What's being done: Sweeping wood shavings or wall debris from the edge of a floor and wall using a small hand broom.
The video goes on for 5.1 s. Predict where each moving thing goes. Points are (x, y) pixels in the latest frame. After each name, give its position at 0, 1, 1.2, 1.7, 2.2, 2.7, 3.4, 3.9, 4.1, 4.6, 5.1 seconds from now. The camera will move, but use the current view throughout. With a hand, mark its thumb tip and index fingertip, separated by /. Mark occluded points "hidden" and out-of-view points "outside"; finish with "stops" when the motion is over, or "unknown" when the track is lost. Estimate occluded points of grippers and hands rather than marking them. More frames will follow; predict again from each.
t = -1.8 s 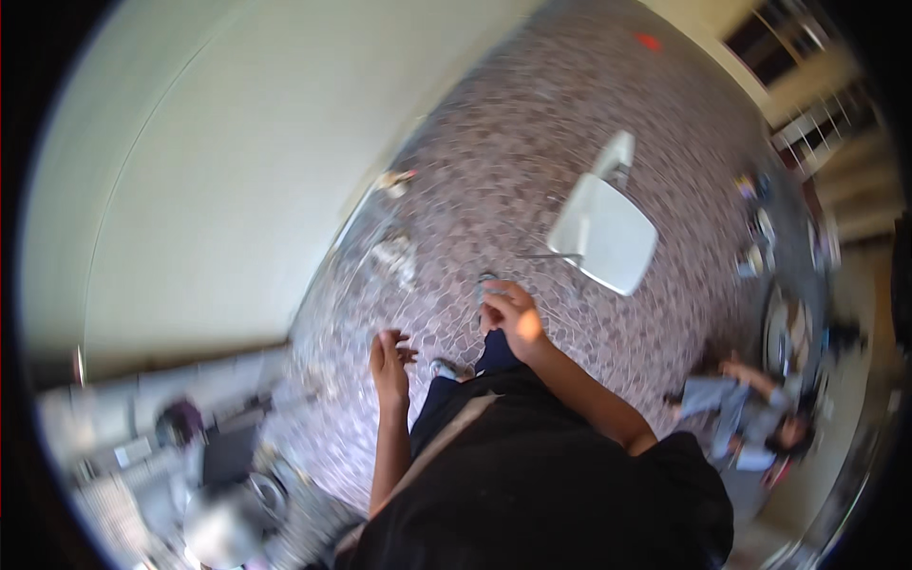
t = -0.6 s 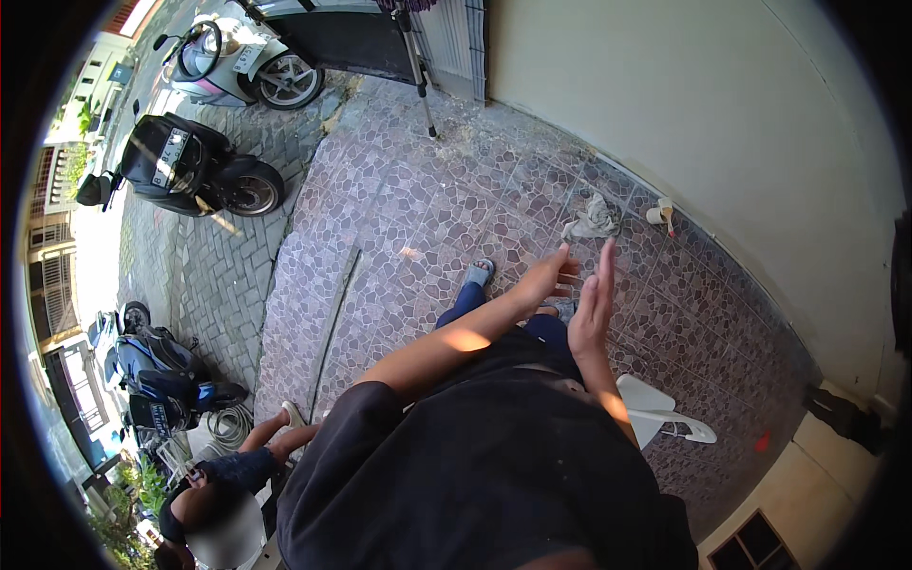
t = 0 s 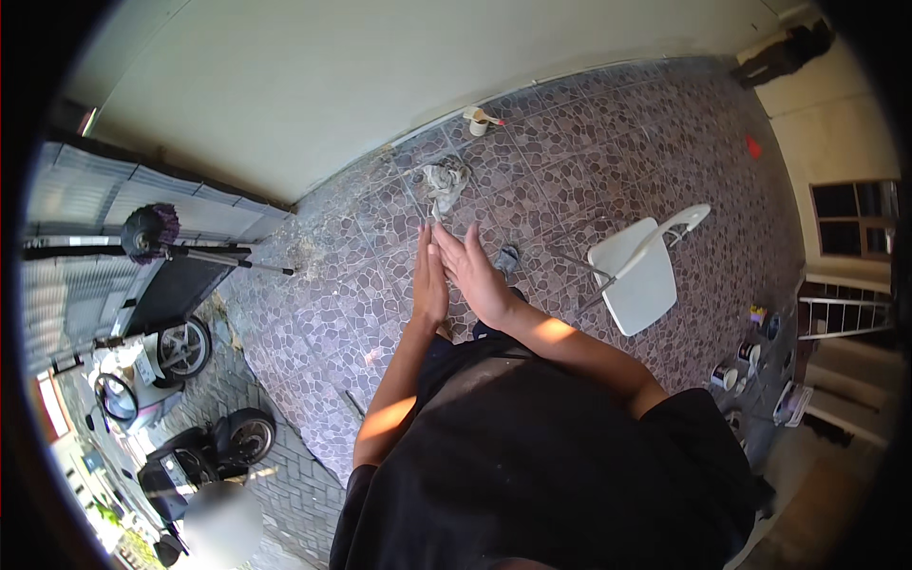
left hand: (444, 254)/(440, 225) (541, 271)/(541, 277) (537, 287)/(537, 292) (564, 274)/(559, 280) (615, 314)/(606, 318) (593, 325)/(585, 328) (652, 254)/(641, 266) (620, 156)/(617, 175) (602, 118)/(600, 139) (602, 86)/(606, 104) (666, 91)/(666, 97)
right hand: (454, 261)/(440, 227) (572, 307)/(550, 313) (572, 304)/(551, 320) (604, 310)/(592, 299) (619, 357)/(616, 351) (604, 375)/(598, 370) (668, 310)/(659, 306) (682, 245)/(673, 243) (683, 225)/(671, 219) (690, 223)/(676, 202) (724, 191)/(719, 189)

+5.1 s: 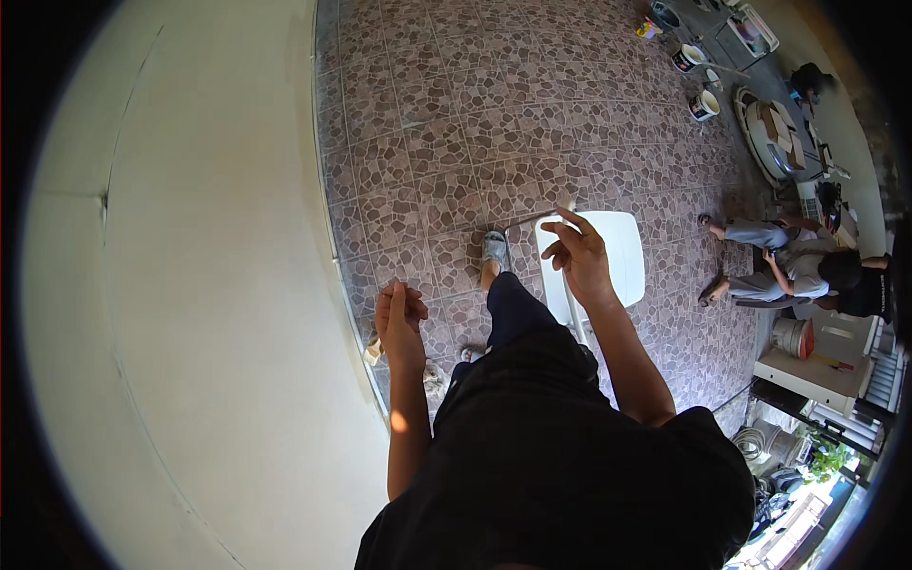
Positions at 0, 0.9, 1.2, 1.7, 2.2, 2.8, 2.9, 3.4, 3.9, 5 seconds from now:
left hand: (396, 287)/(405, 287) (392, 65)/(399, 71) (425, 35)/(430, 42) (532, 0)/(534, 9) outside (492, 2)/(497, 13) (484, 8)/(490, 20) (416, 64)/(433, 73) (355, 213)/(377, 216) (407, 452)/(426, 446)
right hand: (566, 224)/(556, 211) (549, 70)/(534, 72) (568, 66)/(552, 66) (640, 57)/(627, 53) (645, 79)/(636, 73) (621, 104)/(610, 96) (626, 108)/(613, 100) (645, 161)/(617, 150) (630, 288)/(605, 272) (598, 391)/(571, 392)

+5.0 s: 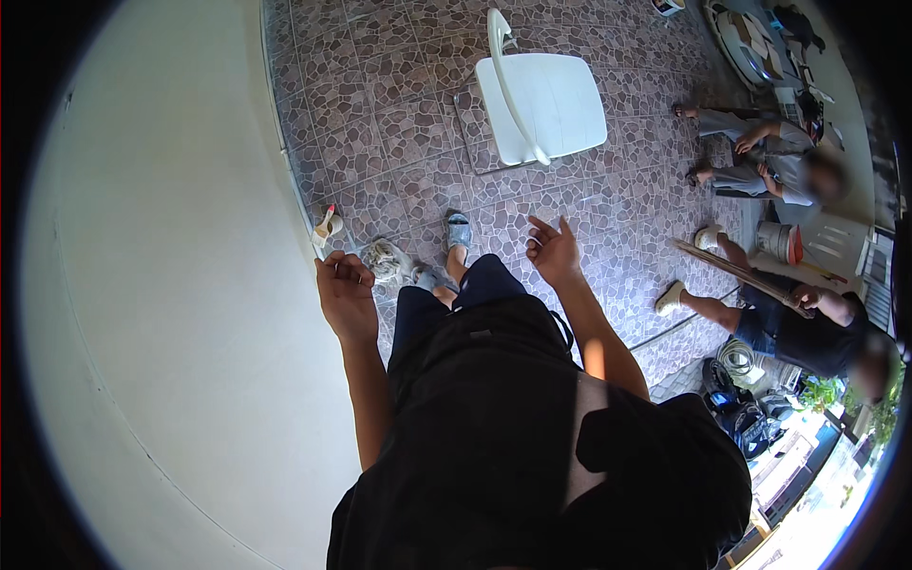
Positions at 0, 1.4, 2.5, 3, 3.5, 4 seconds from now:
stick hand broom: (744, 276) (426, 384) (316, 316) (323, 334) (344, 347) (352, 294)
long white pipe: (306, 217) (306, 217) (306, 217) (306, 217) (306, 217) (340, 226)
left hand: (316, 265)/(340, 256) (394, 398)/(407, 388) (399, 348)/(409, 336) (409, 332)/(419, 326) (395, 348)/(404, 342) (356, 305)/(355, 308)
right hand: (563, 216)/(531, 219) (453, 322)/(435, 295) (330, 282)/(331, 278) (334, 296)/(339, 295) (365, 316)/(367, 314) (368, 266)/(355, 253)

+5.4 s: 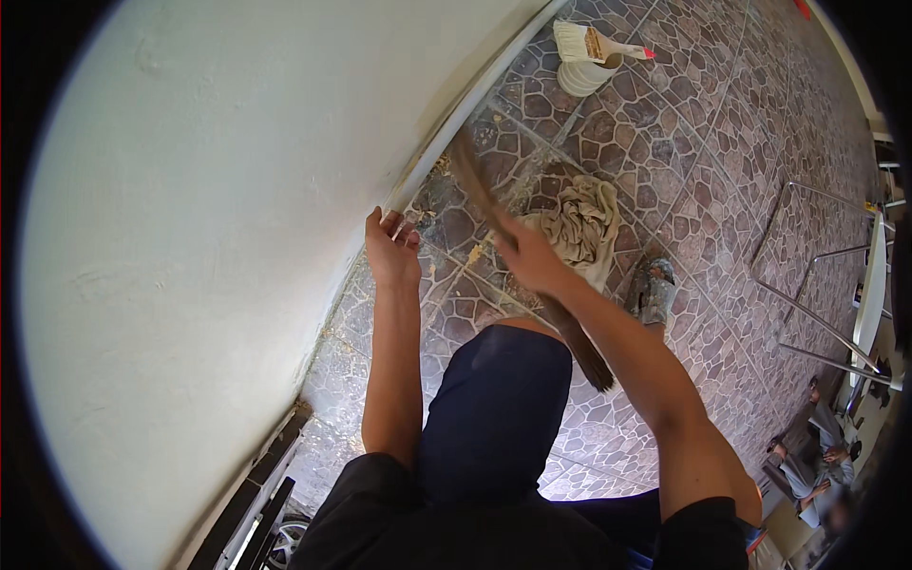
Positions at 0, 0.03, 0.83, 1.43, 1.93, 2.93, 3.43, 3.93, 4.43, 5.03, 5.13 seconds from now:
stick hand broom: (527, 262) (523, 272) (577, 248) (532, 293) (509, 328) (540, 305) (518, 250) (569, 152) (584, 158) (564, 194) (510, 267)
long white pipe: (487, 80) (486, 82) (463, 85) (462, 93) (462, 100) (452, 106) (451, 113) (458, 112) (462, 111) (448, 116) (448, 118)
left hand: (375, 209)/(393, 211) (371, 211)/(391, 213) (357, 213)/(384, 216) (358, 213)/(385, 218) (358, 208)/(384, 215) (356, 204)/(384, 212) (359, 202)/(388, 211) (366, 198)/(393, 207) (367, 198)/(392, 207) (363, 199)/(389, 208) (356, 199)/(382, 208)
right hand: (511, 237)/(509, 203) (510, 256)/(506, 222) (559, 231)/(562, 191) (527, 287)/(518, 245) (502, 337)/(486, 297) (550, 305)/(515, 279) (520, 247)/(496, 210) (556, 133)/(554, 104) (568, 137)/(566, 98) (556, 213)/(539, 171) (512, 266)/(486, 230)

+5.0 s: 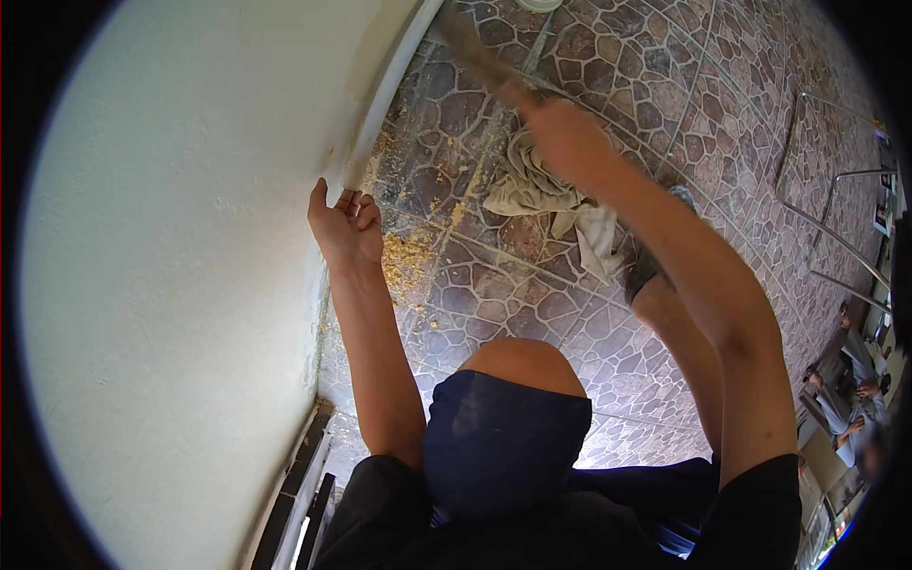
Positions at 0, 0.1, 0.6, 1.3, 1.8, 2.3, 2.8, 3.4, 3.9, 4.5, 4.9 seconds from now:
stick hand broom: (553, 125) (504, 220) (508, 217) (560, 284) (591, 185) (687, 204) (662, 156) (697, 177) (659, 166) (592, 140) (544, 241)
crumpled beige rag: (539, 182) (539, 182) (539, 182) (539, 182) (539, 182) (539, 182) (591, 166) (654, 97) stops
long white pipe: (396, 66) (396, 68) (397, 67) (396, 58) (392, 51) (422, 19) (432, 18) (432, 18) (423, 24) (414, 35) (402, 46)
left hand: (321, 182)/(354, 183) (315, 184)/(347, 184) (333, 185)/(352, 185) (328, 190)/(344, 191) (328, 187)/(342, 189) (366, 173)/(366, 184) (587, 183)/(568, 142) (480, 191)/(468, 181) (368, 199)/(349, 196) (356, 183)/(357, 188) (337, 192)/(339, 196)
right hand: (547, 149)/(517, 103) (506, 218)/(468, 182) (509, 216)/(487, 183) (552, 301)/(544, 260) (579, 201)/(536, 163) (694, 235)/(658, 184) (659, 173)/(658, 114) (681, 193)/(674, 148) (646, 195)/(625, 168) (579, 148)/(552, 96) (548, 253)/(501, 219)

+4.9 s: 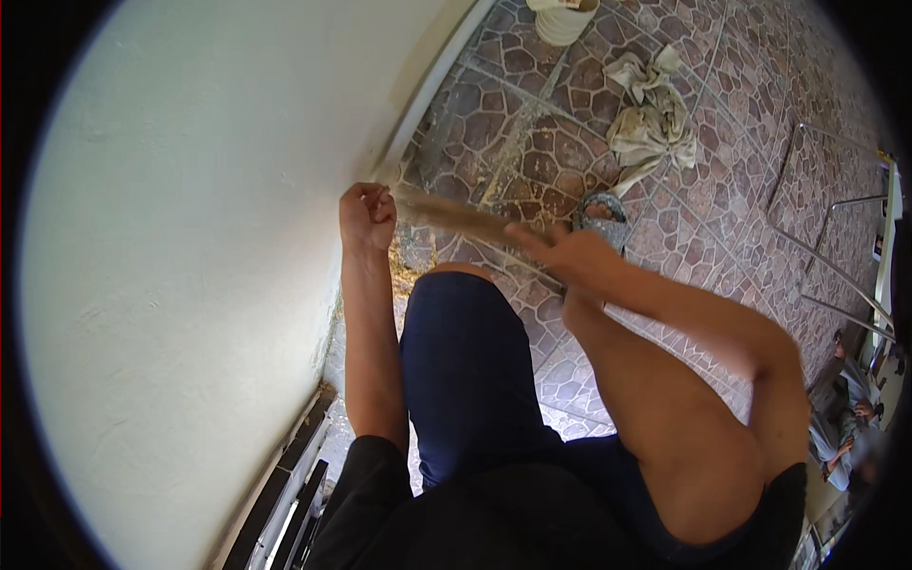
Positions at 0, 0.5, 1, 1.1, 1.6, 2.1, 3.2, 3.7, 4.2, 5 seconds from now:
stick hand broom: (553, 245) (515, 283) (493, 225) (516, 267) (518, 276) (578, 282) (604, 174) (606, 176) (665, 226) (674, 238)
small white paint cup: (564, 23) (564, 23) (564, 23) (564, 23) (564, 23) (564, 23) (564, 23) (564, 23) (564, 23) (591, 22)
paintbrush with red tip: (567, 3) (567, 3) (567, 3) (567, 3) (567, 3) (567, 3) (567, 3) (567, 3) (567, 3) outside
long white pipe: (445, 63) (432, 63) (425, 62) (447, 61) (436, 62) (437, 68) (447, 67) (452, 56) (474, 20) (474, 20)
left hand: (374, 184)/(375, 188) (360, 178)/(372, 181) (363, 176)/(370, 180) (367, 175)/(373, 179) (369, 177)/(373, 183) (371, 179)/(377, 184) (380, 176)/(389, 180) (383, 175)/(388, 182) (487, 122)/(461, 112) (612, 44)/(582, 12)
right hand: (555, 256)/(517, 222) (494, 286)/(471, 264) (494, 227)/(482, 200) (494, 270)/(472, 246) (483, 270)/(486, 256) (570, 264)/(550, 243) (588, 204)/(557, 172) (606, 188)/(583, 148) (654, 225)/(656, 182) (667, 245)/(683, 210)

